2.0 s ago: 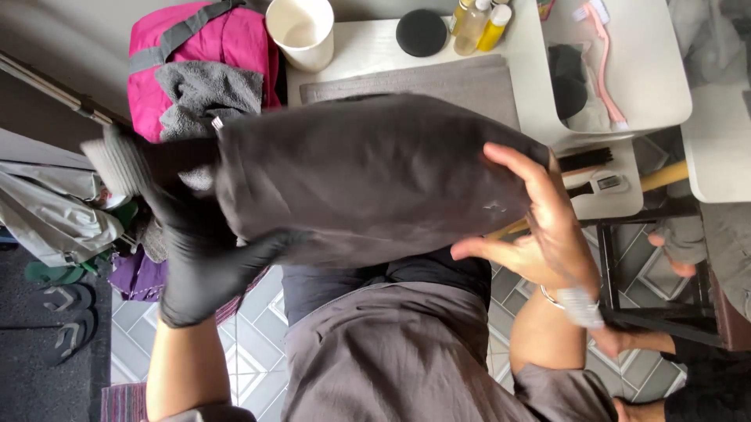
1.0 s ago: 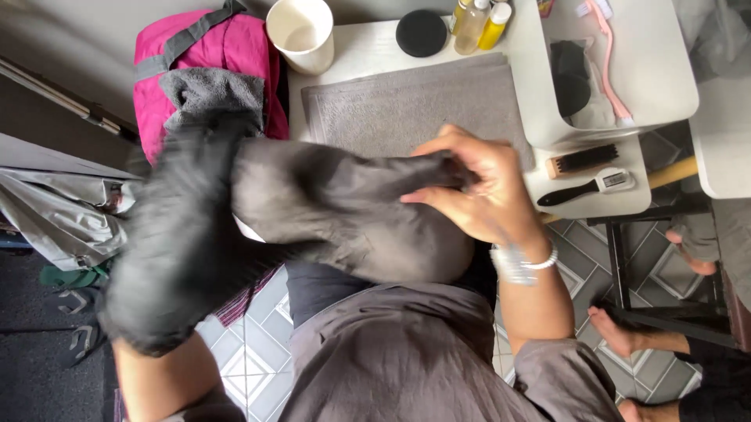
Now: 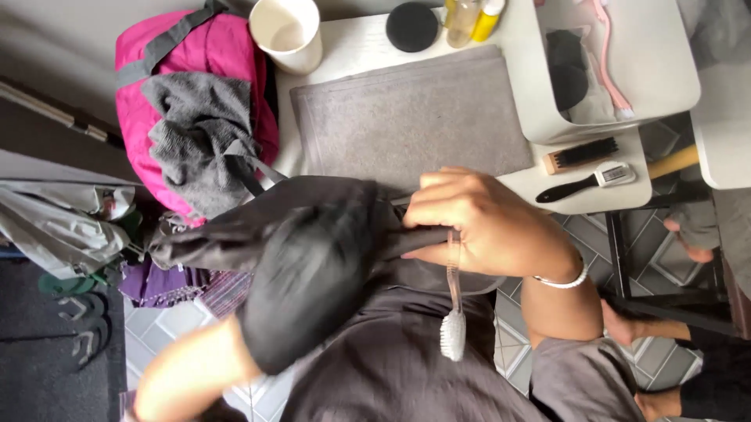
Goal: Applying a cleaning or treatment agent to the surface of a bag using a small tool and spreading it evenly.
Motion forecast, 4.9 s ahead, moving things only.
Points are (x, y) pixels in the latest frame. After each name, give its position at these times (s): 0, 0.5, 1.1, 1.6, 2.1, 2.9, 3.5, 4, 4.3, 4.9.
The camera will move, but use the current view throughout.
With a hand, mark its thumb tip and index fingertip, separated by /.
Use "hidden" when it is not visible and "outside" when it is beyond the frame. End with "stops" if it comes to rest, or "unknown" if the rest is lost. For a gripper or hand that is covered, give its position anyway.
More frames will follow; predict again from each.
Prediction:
grey fabric bag: (299, 211) (355, 149) (377, 165) (386, 157) (384, 164) (362, 163) (376, 161) (387, 168) (383, 163) (384, 160)
clear toothbrush with white bristles: (453, 281) (597, 200) (488, 109) (454, 89) (423, 102) (301, 26) (359, 74) (359, 126) (341, 148) (333, 157)
left hand: (346, 219)/(335, 231) (279, 156)/(256, 181) (321, 153)/(288, 131) (361, 157)/(347, 113) (374, 159)/(328, 87) (328, 120)/(297, 82) (299, 106)/(281, 81) (312, 87)/(304, 83) (306, 94)/(308, 84) (300, 97)/(303, 80)
right hand: (404, 257)/(413, 232) (565, 192)/(545, 160) (465, 117)/(467, 122) (454, 103)/(454, 87) (426, 103)/(424, 99) (307, 32)/(309, 37) (371, 79)/(359, 71) (364, 128)/(352, 121) (352, 141)/(340, 143) (344, 145)/(327, 154)

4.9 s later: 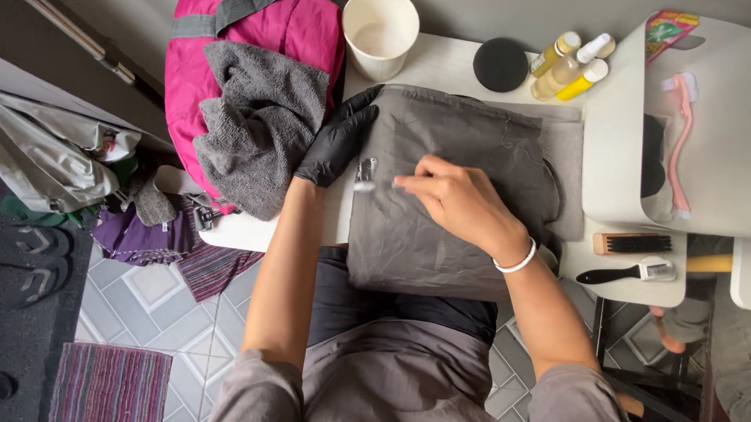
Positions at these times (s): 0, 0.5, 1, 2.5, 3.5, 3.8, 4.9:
clear toothbrush with white bristles: (401, 185) (409, 173) (415, 197) (441, 195) (408, 187) (400, 190) (403, 179)
right hand: (418, 176)/(396, 180) (418, 185)/(406, 189) (427, 190)/(411, 193) (454, 191)/(440, 187) (420, 184)/(404, 191) (414, 181)/(396, 183) (413, 188)/(397, 193)

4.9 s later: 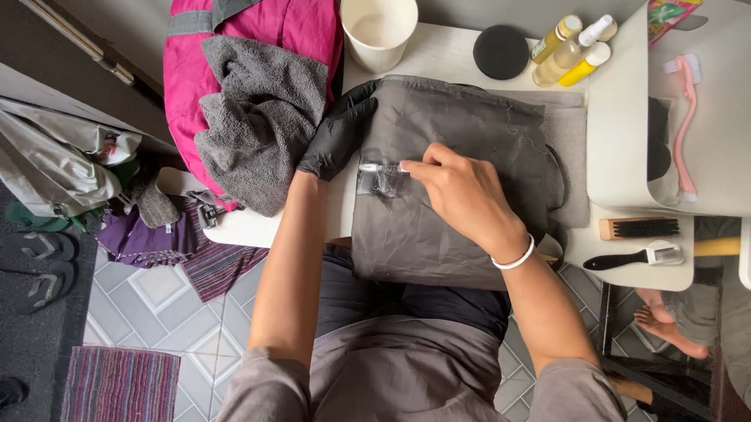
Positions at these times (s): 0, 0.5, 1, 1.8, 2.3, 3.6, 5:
clear toothbrush with white bristles: (408, 169) (401, 194) (411, 175) (433, 178) (440, 193) (460, 194) (412, 6)
left hand: (394, 98)/(393, 78) (379, 102)/(385, 81) (378, 103)/(386, 83) (386, 101)/(388, 81) (377, 102)/(384, 82) (385, 98)/(388, 79) (374, 98)/(383, 78)
right hand: (419, 178)/(403, 184) (418, 186)/(397, 182) (427, 189)/(405, 188) (441, 186)/(426, 184) (451, 195)/(437, 191) (474, 188)/(458, 185) (418, 6)/(417, 17)

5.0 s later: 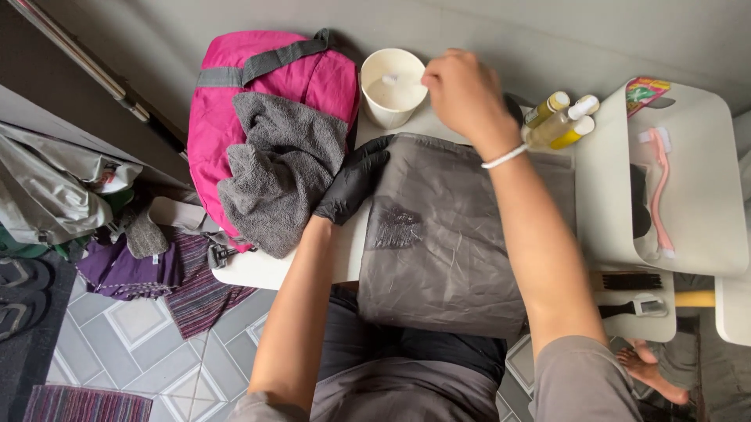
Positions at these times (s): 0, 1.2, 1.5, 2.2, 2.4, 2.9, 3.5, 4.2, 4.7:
clear toothbrush with white bristles: (425, 80) (418, 200) (423, 178) (420, 188) (417, 192) (422, 206) (439, 213) (450, 199) (455, 210)
left hand: (387, 155)/(395, 137) (394, 141)/(407, 150) (392, 131)/(403, 141) (372, 137)/(397, 139) (371, 134)/(399, 140) (375, 135)/(403, 138) (377, 136)/(400, 137) (397, 157)/(395, 141) (393, 156)/(391, 139)
right hand: (430, 81)/(429, 89) (433, 193)/(418, 193) (435, 187)/(421, 191) (436, 182)/(424, 189) (433, 188)/(422, 195) (439, 196)/(425, 200) (451, 204)/(438, 202) (460, 204)/(449, 201) (465, 211)/(452, 211)

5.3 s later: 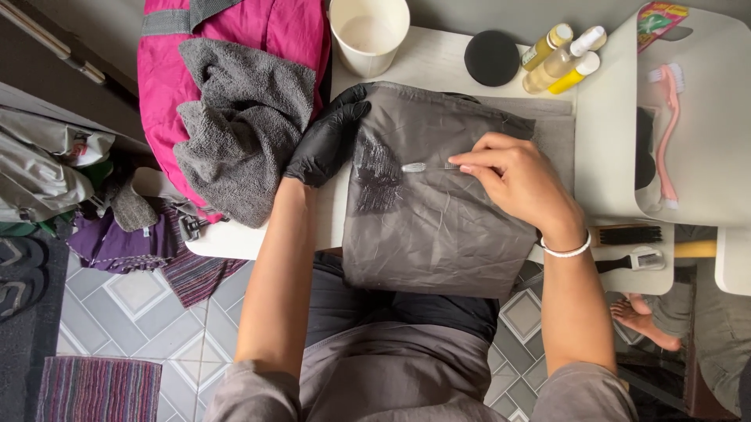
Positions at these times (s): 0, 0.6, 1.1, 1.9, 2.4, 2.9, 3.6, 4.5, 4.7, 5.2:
clear toothbrush with white bristles: (452, 165) (453, 175) (446, 102) (400, 17) (420, 120) (402, 105) (402, 94) (404, 81) (399, 81) (405, 103)
left hand: (367, 104)/(367, 88) (365, 78)/(374, 87) (335, 113)/(358, 105) (359, 95)/(372, 78) (357, 70)/(360, 82) (358, 67)/(377, 81) (343, 74)/(374, 73) (345, 75)/(376, 82) stops
right hand: (464, 170)/(448, 171) (470, 170)/(455, 170) (460, 109)/(448, 97) (410, 12)/(403, 23) (436, 124)/(420, 120) (417, 116)/(404, 118) (411, 116)/(398, 112) (413, 100)/(404, 96) (411, 102)/(404, 101) (416, 120)/(408, 121)

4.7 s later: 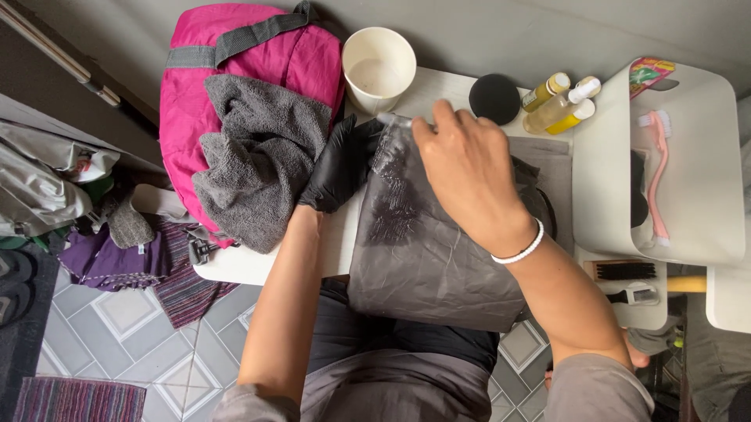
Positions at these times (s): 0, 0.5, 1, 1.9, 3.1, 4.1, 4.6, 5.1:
clear toothbrush with white bristles: (417, 124) (423, 146) (440, 176) (454, 192) (468, 213) (432, 183) (396, 60) (425, 71)
left hand: (361, 115)/(390, 121) (360, 114)/(391, 119) (377, 112)/(396, 114) (383, 116)/(385, 126) (376, 109)/(380, 122) (358, 126)/(380, 125) (386, 135)/(393, 125) (386, 132)/(392, 122)
right hand: (427, 144)/(421, 143) (434, 162)/(425, 162) (456, 173)/(442, 170) (470, 191)/(454, 186) (481, 211)/(464, 207) (436, 190)/(424, 183) (431, 63)/(419, 69) (436, 73)/(423, 74)

